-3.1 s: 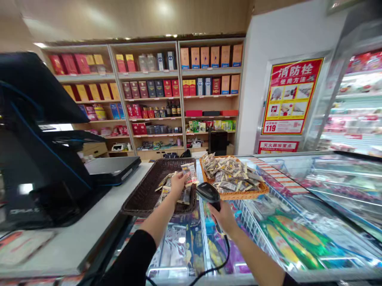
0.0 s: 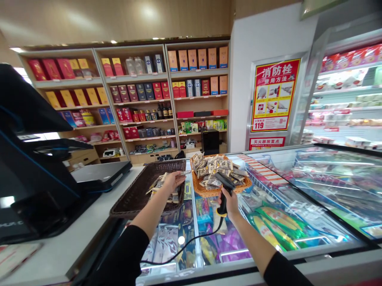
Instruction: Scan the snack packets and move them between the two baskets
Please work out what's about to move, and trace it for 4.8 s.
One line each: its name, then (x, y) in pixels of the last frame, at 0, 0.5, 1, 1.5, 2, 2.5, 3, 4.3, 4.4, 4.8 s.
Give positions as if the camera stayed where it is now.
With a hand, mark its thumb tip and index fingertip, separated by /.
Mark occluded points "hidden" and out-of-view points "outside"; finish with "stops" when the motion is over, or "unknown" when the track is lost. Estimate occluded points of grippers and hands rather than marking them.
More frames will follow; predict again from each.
black handheld barcode scanner: (225, 185) (226, 186) (225, 186) (209, 190) (209, 190) (223, 188) (227, 187) (228, 184) (220, 185) (208, 188)
small snack packet: (183, 173) (183, 174) (184, 169) (188, 169) (188, 170) (180, 171) (150, 186) hidden hidden hidden
small snack packet: hidden hidden hidden hidden hidden hidden hidden (188, 170) (187, 170) (180, 170)
left hand: (180, 172)/(181, 172) (181, 171)/(181, 169) (186, 175)/(183, 171) (191, 177)/(188, 172) (191, 177)/(188, 172) (180, 173)/(177, 169) (161, 195)/(163, 186) (189, 166)/(190, 169) unknown
right hand: (221, 187)/(220, 188) (223, 188)/(222, 189) (221, 188)/(220, 189) (206, 197)/(209, 203) (206, 196)/(208, 203) (219, 189)/(218, 191) (224, 187)/(224, 188) (224, 185)/(222, 187) (218, 187)/(217, 189) (203, 191)/(201, 194)

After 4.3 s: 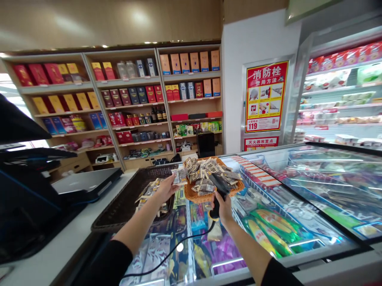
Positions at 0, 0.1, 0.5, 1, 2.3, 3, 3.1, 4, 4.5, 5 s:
black handheld barcode scanner: (219, 189) (211, 190) (198, 195) (190, 198) (225, 187) (217, 191) (204, 194) (193, 198) (213, 191) (226, 185)
small snack packet: (179, 176) (177, 176) (171, 176) (177, 178) hidden hidden hidden hidden hidden hidden
small snack packet: hidden hidden hidden hidden hidden (185, 177) (177, 177) (176, 180) (154, 186) hidden
right hand: (215, 191)/(214, 192) (209, 193)/(208, 195) (192, 199)/(191, 201) (186, 205)/(184, 208) (222, 189)/(222, 190) (213, 192)/(213, 195) (201, 198)/(202, 201) (190, 205)/(194, 210) (210, 193)/(212, 197) (222, 187)/(221, 187)

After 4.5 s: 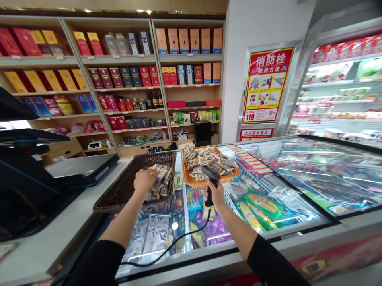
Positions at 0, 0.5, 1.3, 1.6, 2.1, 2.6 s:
black handheld barcode scanner: (211, 177) (222, 171) (208, 176) (195, 178) (192, 179) (200, 179)
left hand: (156, 173)/(156, 169) (205, 162)/(207, 158) (176, 164)/(176, 161) (178, 170)/(176, 162) (181, 173)/(181, 165) (166, 167)/(169, 157)
right hand: (208, 179)/(209, 182) (219, 173)/(218, 174) (206, 178)/(206, 182) (192, 183)/(191, 185) (188, 184)/(188, 189) (196, 182)/(195, 183)

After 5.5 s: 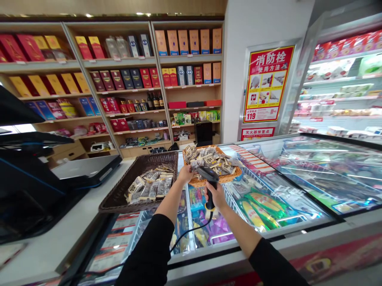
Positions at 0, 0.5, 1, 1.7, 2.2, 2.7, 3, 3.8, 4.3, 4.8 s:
black handheld barcode scanner: (209, 178) (219, 177) (226, 170) (229, 168) (224, 173) (203, 175) (198, 179) (197, 179) (212, 175) (217, 172)
small snack packet: (195, 166) (170, 155) hidden hidden hidden hidden hidden hidden hidden hidden
small snack packet: hidden hidden hidden hidden (188, 159) (180, 161) (181, 163) (179, 161) (169, 167) hidden
left hand: (196, 174)/(197, 171) (170, 164)/(169, 155) (188, 169)/(191, 166) (211, 161)/(206, 153) (187, 162)/(188, 159) (183, 168)/(181, 165) (183, 170)/(182, 166) (180, 168)/(180, 165) (171, 172)/(176, 167) (199, 167)/(201, 162)
right hand: (206, 182)/(206, 187) (215, 179)/(214, 180) (222, 172)/(221, 173) (226, 169)/(224, 171) (220, 176)/(218, 176) (198, 179)/(199, 185) (194, 183)/(194, 190) (193, 185)/(193, 193) (208, 176)/(208, 178) (214, 173)/(212, 174)

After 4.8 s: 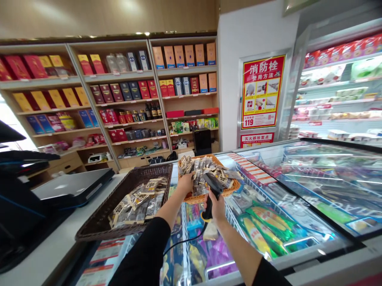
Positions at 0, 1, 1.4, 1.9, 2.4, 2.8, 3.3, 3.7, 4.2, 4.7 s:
black handheld barcode scanner: (213, 188) (186, 203) (185, 203) (196, 198) (214, 186) (209, 189) (183, 199) (183, 199) (184, 199) (219, 183)
small snack packet: hidden hidden hidden hidden hidden (182, 172) (168, 180) (169, 179) (166, 179) (152, 183)
left hand: (194, 181)/(196, 175) (167, 180)/(167, 176) (169, 180)/(168, 176) (156, 191)/(162, 188) (198, 182)/(195, 181) (183, 173)/(179, 177) (168, 179)/(170, 182) (168, 178)/(170, 181) (163, 178)/(166, 177) (158, 188)/(166, 182)
right hand: (209, 190)/(208, 190) (182, 211)/(185, 216) (181, 212)/(186, 219) (192, 202)/(194, 205) (209, 188)/(210, 191) (203, 192)/(205, 198) (180, 207)/(183, 211) (179, 208)/(184, 213) (181, 207)/(186, 213) (213, 187)/(213, 186)

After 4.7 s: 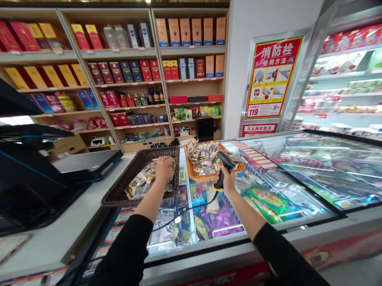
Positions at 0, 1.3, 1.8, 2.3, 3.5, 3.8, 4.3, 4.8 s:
black handheld barcode scanner: (226, 164) (231, 165) (202, 170) (198, 173) (225, 169) (224, 169) (203, 173) (202, 174)
right hand: (221, 166)/(220, 167) (228, 167)/(226, 168) (199, 176)/(201, 179) (195, 179)/(198, 184) (222, 169)/(222, 174) (220, 170)/(222, 175) (202, 179)/(204, 183) (200, 182)/(202, 185)

